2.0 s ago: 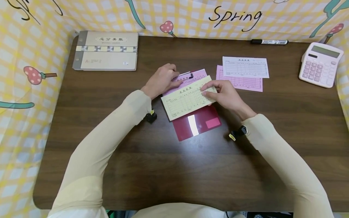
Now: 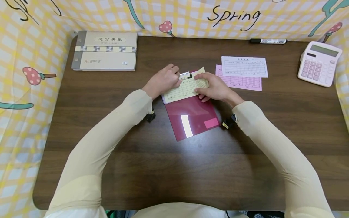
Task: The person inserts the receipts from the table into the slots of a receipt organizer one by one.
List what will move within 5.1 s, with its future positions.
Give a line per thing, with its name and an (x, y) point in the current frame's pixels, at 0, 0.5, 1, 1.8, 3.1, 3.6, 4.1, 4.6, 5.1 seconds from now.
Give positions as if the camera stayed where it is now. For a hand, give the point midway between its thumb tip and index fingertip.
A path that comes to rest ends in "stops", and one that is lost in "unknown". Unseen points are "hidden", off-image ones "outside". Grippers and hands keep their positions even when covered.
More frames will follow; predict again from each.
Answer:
white receipt: (244, 67) (244, 67) (244, 67) (244, 67) (244, 71) (250, 69) (250, 74) (250, 84) (241, 92)
right hand: (188, 86) (188, 85) (208, 89) (255, 64) (250, 70) (253, 69) (261, 72) (257, 85) (248, 92)

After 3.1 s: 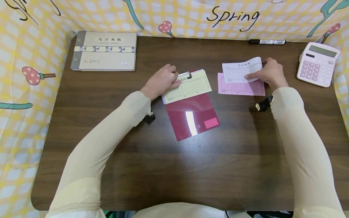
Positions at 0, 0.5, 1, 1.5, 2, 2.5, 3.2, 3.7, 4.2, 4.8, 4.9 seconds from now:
white receipt: (243, 71) (249, 69) (250, 74) (250, 84) (240, 92) (209, 96) (188, 94) (189, 94) (188, 92) (186, 89) (186, 89)
right hand: (249, 70) (253, 69) (260, 73) (257, 86) (247, 92) (216, 91) (195, 89) (194, 89) (194, 89) (192, 87) (191, 87)

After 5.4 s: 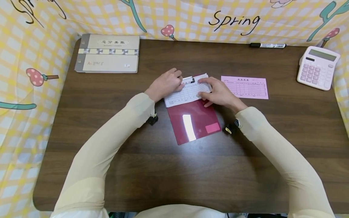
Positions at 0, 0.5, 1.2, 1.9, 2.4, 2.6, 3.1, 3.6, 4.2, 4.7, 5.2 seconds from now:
pink receipt: (244, 87) (244, 87) (244, 87) (244, 87) (244, 87) (243, 87) (244, 89) (240, 96) (247, 94) (227, 94) (204, 97)
right hand: (191, 89) (193, 88) (238, 87) (257, 82) (251, 81) (251, 79) (247, 87) (244, 92) (251, 90) (231, 87) (209, 90)

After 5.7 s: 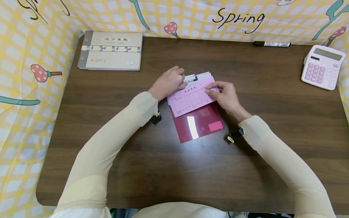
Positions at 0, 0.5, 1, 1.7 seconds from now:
pink receipt: (194, 97) (192, 95) (191, 92) (191, 89)

